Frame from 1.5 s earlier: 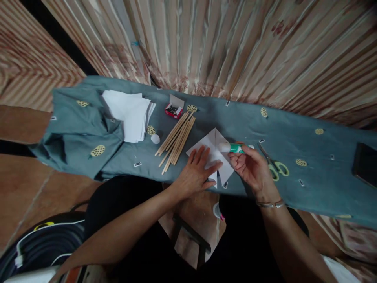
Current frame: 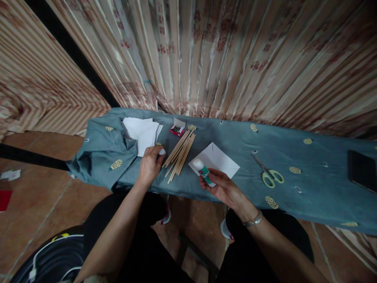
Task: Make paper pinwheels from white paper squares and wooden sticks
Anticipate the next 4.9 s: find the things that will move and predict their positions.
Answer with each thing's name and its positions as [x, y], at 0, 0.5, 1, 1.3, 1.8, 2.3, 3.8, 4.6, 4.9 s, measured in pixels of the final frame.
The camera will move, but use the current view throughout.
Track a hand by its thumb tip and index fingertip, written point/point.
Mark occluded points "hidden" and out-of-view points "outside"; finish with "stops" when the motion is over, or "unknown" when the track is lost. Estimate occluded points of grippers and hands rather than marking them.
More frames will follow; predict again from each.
green and white glue stick: [204, 172] [203, 171] [202, 172] [201, 174] [197, 179] [162, 164] stops
white glue stick cap: [161, 152] [184, 163] [189, 166] [190, 169] [187, 172] [161, 151] stops
left hand: [166, 155]/[166, 148] [186, 163]/[185, 158] [191, 169]/[189, 161] [195, 174]/[192, 164] [193, 175]/[189, 165] [164, 154]/[161, 149] [210, 185]/[212, 182] [210, 175]/[211, 177] [209, 174]/[210, 177]
right hand: [209, 177]/[204, 172] [206, 179]/[203, 171] [202, 180]/[202, 173] [201, 182]/[200, 174] [200, 187]/[197, 177] [234, 172]/[231, 165] [227, 192]/[224, 176] [224, 183]/[221, 176] [222, 186]/[216, 174]

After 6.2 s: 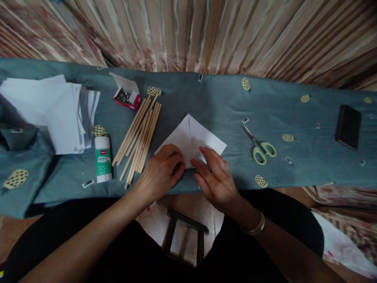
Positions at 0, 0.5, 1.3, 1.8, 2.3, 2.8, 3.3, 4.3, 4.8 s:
white paper square with diagonal cuts: [191, 148] [191, 147] [191, 149] [193, 149] [200, 153] [209, 159] [210, 158] [207, 157] [207, 156]
left hand: [183, 162]/[183, 166] [183, 162]/[182, 167] [183, 162]/[182, 165] [182, 162]/[183, 165] [187, 166]/[189, 159] [199, 190]/[201, 184] [182, 178]/[185, 176] [202, 183]/[204, 180] [203, 180]/[205, 171]
right hand: [197, 175]/[192, 162] [195, 164]/[190, 157] [201, 160]/[189, 151] [211, 140]/[209, 127] [220, 144]/[220, 136] [232, 171]/[236, 176] [234, 185]/[217, 173] [215, 199]/[211, 173] [212, 171]/[208, 171]

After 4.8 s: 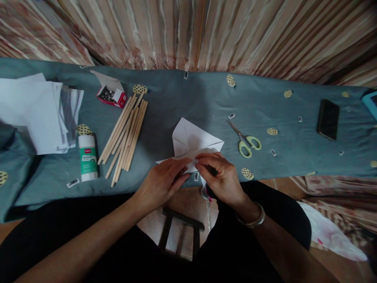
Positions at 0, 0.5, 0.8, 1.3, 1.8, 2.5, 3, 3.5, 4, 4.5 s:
left hand: [188, 175]/[191, 166] [184, 172]/[189, 168] [183, 170]/[189, 167] [184, 169]/[190, 167] [184, 168]/[190, 167] [184, 169]/[189, 168] [184, 171]/[187, 170] [172, 160]/[177, 158] [189, 178]/[192, 173] [186, 175]/[187, 174]
right hand: [197, 165]/[194, 166] [197, 162]/[194, 157] [200, 165]/[192, 157] [200, 166]/[189, 156] [198, 165]/[188, 154] [194, 162]/[186, 152] [211, 150]/[200, 137] [218, 148]/[216, 138] [215, 161]/[204, 152] [210, 163]/[203, 157]

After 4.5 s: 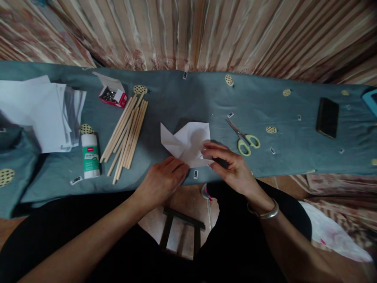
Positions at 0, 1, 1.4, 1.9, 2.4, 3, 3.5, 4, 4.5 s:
right hand: [209, 161]/[202, 155] [197, 160]/[194, 155] [197, 163]/[190, 158] [197, 163]/[191, 157] [196, 162]/[192, 156] [193, 162]/[186, 153] [190, 158]/[182, 152] stops

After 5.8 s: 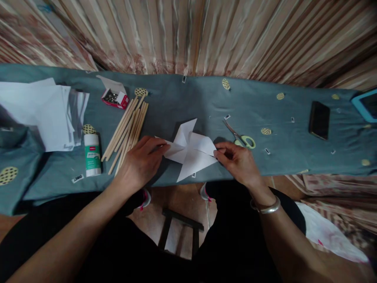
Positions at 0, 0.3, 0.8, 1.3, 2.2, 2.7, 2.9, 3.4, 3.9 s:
white paper square with diagonal cuts: [189, 149] [186, 155] [185, 155] stops
left hand: [164, 154]/[172, 150] [189, 182]/[190, 173] [183, 180]/[186, 175] [182, 181]/[186, 177] [181, 183]/[191, 176] stops
right hand: [215, 152]/[213, 148] [209, 165]/[207, 159] [210, 168]/[203, 161] [200, 167]/[197, 166] [191, 160]/[188, 162] [195, 167]/[190, 164] [196, 173]/[187, 167] stops

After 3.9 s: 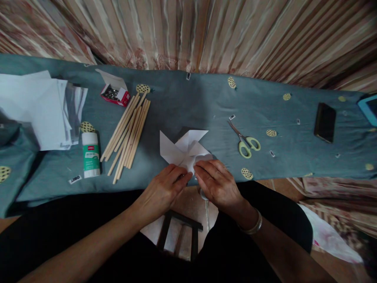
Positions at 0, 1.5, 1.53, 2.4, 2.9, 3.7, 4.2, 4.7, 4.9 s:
left hand: [186, 184]/[194, 176] [185, 183]/[193, 177] [185, 184]/[193, 177] [160, 161]/[169, 149] [163, 162]/[173, 153] [176, 174]/[184, 170] [175, 176]/[182, 170] stops
right hand: [197, 176]/[191, 169] [192, 166]/[184, 158] [192, 166]/[184, 157] [192, 162]/[183, 157] [194, 163]/[184, 157] [194, 163]/[183, 155] [199, 163]/[186, 153] [191, 166]/[179, 158] [190, 166]/[179, 158]

